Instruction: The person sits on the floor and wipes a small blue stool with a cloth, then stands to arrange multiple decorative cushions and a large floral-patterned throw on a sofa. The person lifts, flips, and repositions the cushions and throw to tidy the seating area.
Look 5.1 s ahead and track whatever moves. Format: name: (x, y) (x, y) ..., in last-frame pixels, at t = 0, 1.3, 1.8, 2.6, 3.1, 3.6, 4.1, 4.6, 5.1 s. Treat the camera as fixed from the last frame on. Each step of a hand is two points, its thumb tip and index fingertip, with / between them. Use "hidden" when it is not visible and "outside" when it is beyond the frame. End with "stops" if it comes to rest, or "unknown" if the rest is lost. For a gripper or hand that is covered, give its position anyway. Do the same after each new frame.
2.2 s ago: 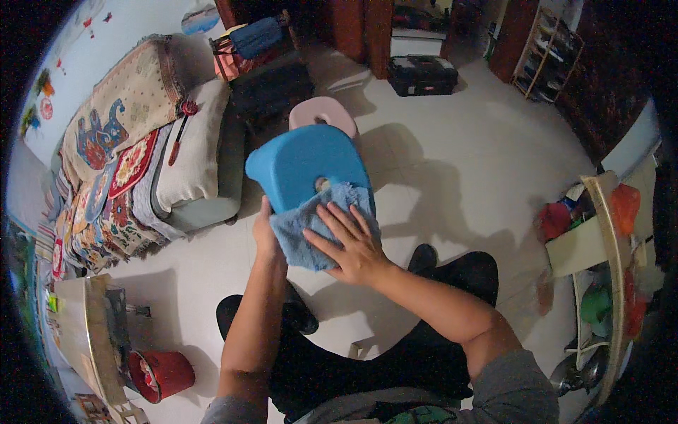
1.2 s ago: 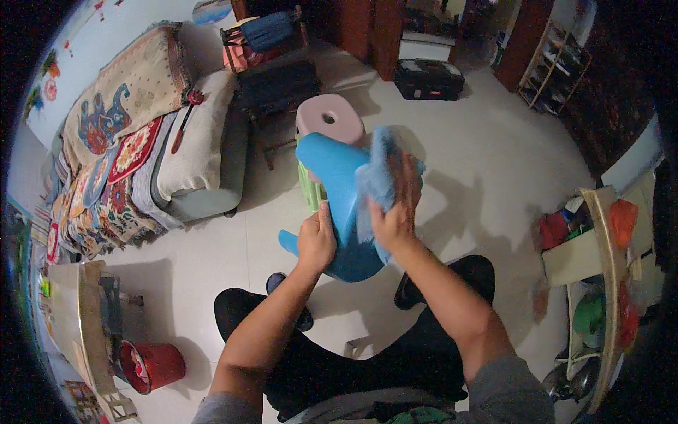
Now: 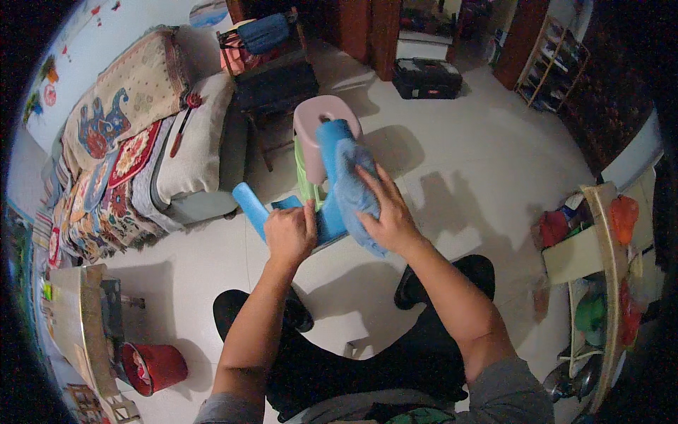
small blue plastic stool: (326, 207) (270, 176) (274, 226) stops
light blue cleaning cloth: (357, 194) (349, 200) (353, 206) (353, 218) (353, 204) (281, 210) (265, 215) (270, 211) (270, 211)
left hand: (311, 203)/(304, 224) (221, 196)/(238, 183) (237, 222)/(248, 226) (247, 227)/(242, 233) (304, 212)/(302, 211) (272, 292)/(266, 295) (259, 290)/(256, 292) (266, 302)/(258, 298) (253, 301)/(252, 302)
right hand: (359, 212)/(364, 168) (353, 201)/(348, 186) (355, 204)/(352, 188) (367, 214)/(354, 201) (353, 197)/(352, 179) (294, 211)/(272, 196) (285, 231)/(274, 217) (318, 265)/(318, 257) (309, 281)/(312, 275)

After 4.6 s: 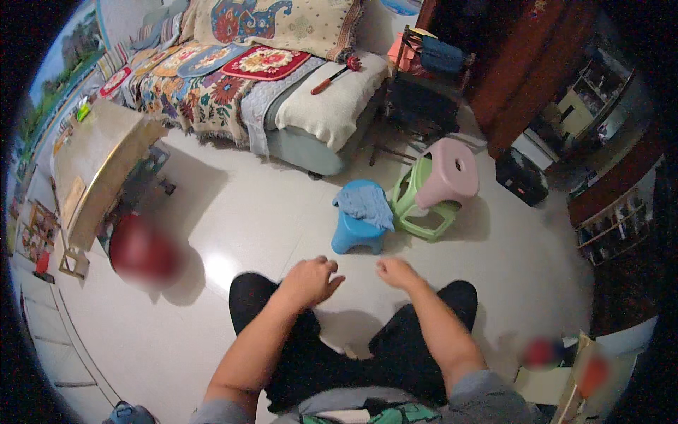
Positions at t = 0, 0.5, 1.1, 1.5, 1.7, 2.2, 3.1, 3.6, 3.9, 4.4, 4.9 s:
beige elephant-patterned throw: (270, 25) (270, 25) (270, 25) (270, 25) (270, 25) (270, 25) (259, 28) (254, 29) (249, 29) (255, 21) (279, 10)
left hand: (340, 280)/(330, 272) (310, 269)/(306, 269) (153, 217)/(153, 217) (136, 154)/(136, 161) (145, 176)/(143, 187) (153, 117)/(149, 120) outside outside outside outside outside
right hand: (377, 272)/(379, 266) (356, 280)/(359, 276) (275, 129)/(280, 136) (267, 105)/(273, 112) (302, 121)/(310, 127) (312, 56)/(312, 62) outside (323, 8)/(324, 4) (319, 11)/(323, 6) (351, 1)/outside outside

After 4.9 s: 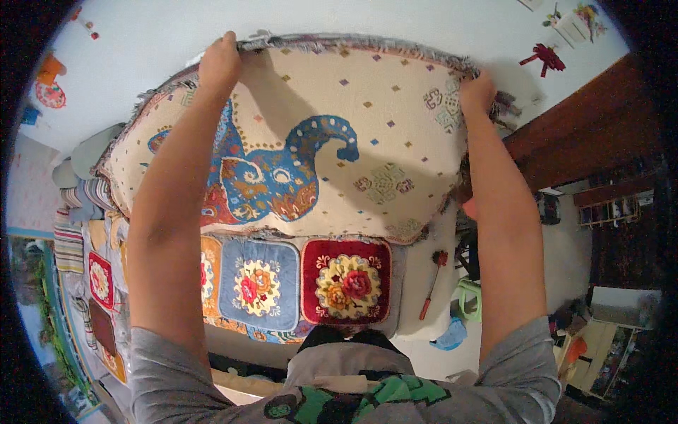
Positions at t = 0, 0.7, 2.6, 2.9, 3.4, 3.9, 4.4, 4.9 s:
beige elephant-patterned throw: (291, 154) (290, 158) (296, 205) (296, 205) (305, 206) (296, 211) (283, 213) (245, 163)
dark red floral seat cushion: (345, 281) (345, 281) (356, 289) (359, 280) (359, 280) (359, 280) (359, 280) (353, 279)
left hand: (233, 47)/(229, 44) (281, 85)/(270, 79) (311, 256)/(307, 249) (302, 243)/(299, 230) (314, 228)/(310, 223) (274, 238)/(268, 226) (267, 229)/(264, 222) (320, 287)/(311, 282)
right hand: (467, 71)/(477, 71) (428, 101)/(443, 89) (394, 261)/(394, 264) (401, 245)/(410, 242) (423, 220)/(429, 212) (385, 235)/(396, 228) (387, 231)/(395, 225) (396, 265)/(409, 263)

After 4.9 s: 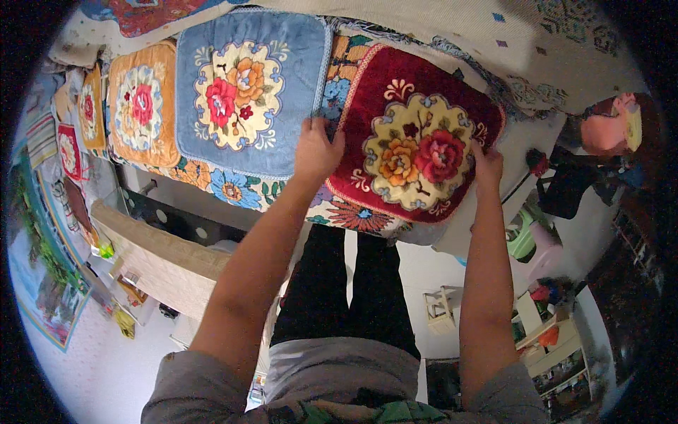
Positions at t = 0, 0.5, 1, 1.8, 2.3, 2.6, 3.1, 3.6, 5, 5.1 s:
beige elephant-patterned throw: (477, 30) (477, 30) (477, 30) (477, 30) (477, 30) (477, 30) (477, 30) outside outside outside
dark red floral seat cushion: (415, 138) (392, 153) (385, 193) (160, 337) stops
left hand: (341, 132)/(327, 118) (343, 163)/(328, 149) (320, 204)/(316, 190) (182, 208)/(182, 202) (112, 205)/(115, 203) (104, 208)/(107, 205) (92, 170)/(96, 168) (99, 170)/(102, 169) unknown
right hand: (474, 140)/(488, 146) (454, 167)/(476, 169) (464, 189)/(480, 185) (384, 157)/(390, 160) (231, 88)/(251, 85) (153, 60)/(169, 58) unknown

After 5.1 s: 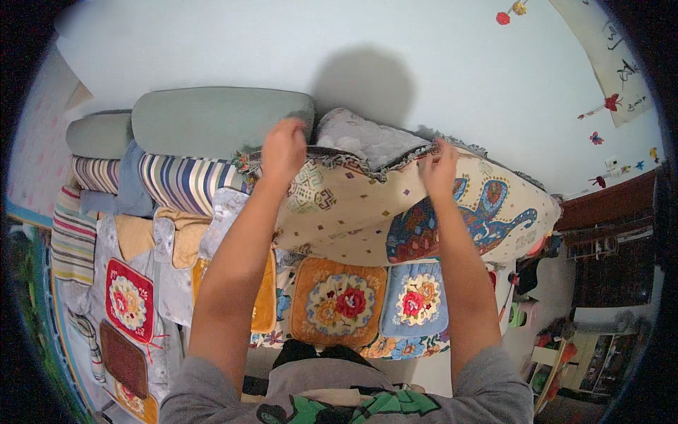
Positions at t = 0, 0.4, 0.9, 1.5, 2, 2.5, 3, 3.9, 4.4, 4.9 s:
beige elephant-patterned throw: (408, 209) (407, 210) (402, 200) (396, 187) (405, 201) (394, 200) (408, 205) (398, 199) (401, 200) (386, 229)
left hand: (303, 136)/(301, 125) (326, 139)/(323, 131) (341, 107)/(333, 103) (320, 71)/(318, 62) (374, 126)/(353, 119) (355, 120)/(335, 115) (354, 199)/(364, 184) (334, 110)/(321, 105) (379, 134)/(374, 119) (305, 266)/(301, 257)
right hand: (427, 159)/(434, 145) (430, 148)/(435, 139) (422, 144)/(428, 134) (442, 147)/(447, 142) (462, 164)/(465, 157) (464, 155)/(469, 151) (455, 201)/(465, 189) (466, 155)/(472, 149) (467, 162)/(474, 152) (374, 284)/(380, 275)

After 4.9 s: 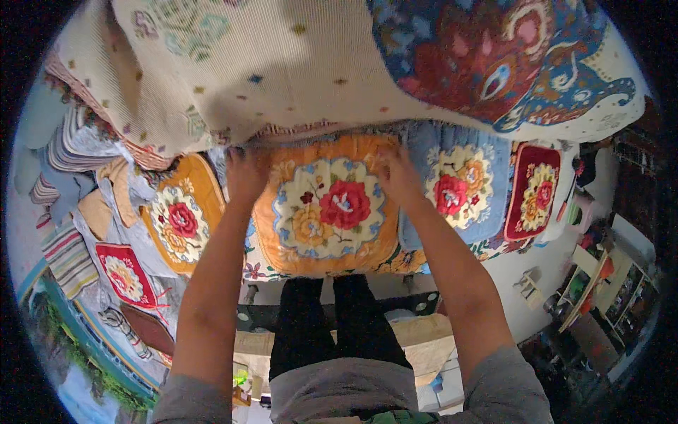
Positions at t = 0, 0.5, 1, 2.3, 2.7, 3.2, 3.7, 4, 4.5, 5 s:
beige elephant-patterned throw: (381, 58) (381, 58) (381, 58) (349, 73) (358, 75) (359, 75) (348, 87) (335, 62) stops
blue floral seat cushion: (458, 185) (458, 185) (450, 184) (446, 205) stops
orange floral seat cushion: (326, 205) (326, 205) (317, 198) (309, 193) stops
mustard yellow floral seat cushion: (184, 214) (184, 214) (184, 214) (184, 214) (184, 214) (182, 218) (183, 235) (172, 234) (166, 240) (162, 241)
left hand: (263, 161)/(254, 149) (243, 150)/(234, 144) (309, 222)/(298, 189) (270, 146)/(269, 134) (254, 149)/(254, 140) (209, 177)/(207, 174) (185, 152)/(184, 140) (153, 211)/(152, 191) (186, 230)/(180, 215) (145, 219)/(138, 202)
right hand: (379, 167)/(387, 150) (398, 149)/(408, 135) (469, 222)/(463, 232) (416, 122)/(423, 113) (428, 128)/(434, 114) (437, 119)/(444, 108) (418, 121)/(431, 110) (344, 195)/(349, 173) (214, 228)/(229, 211) (172, 202)/(165, 184)

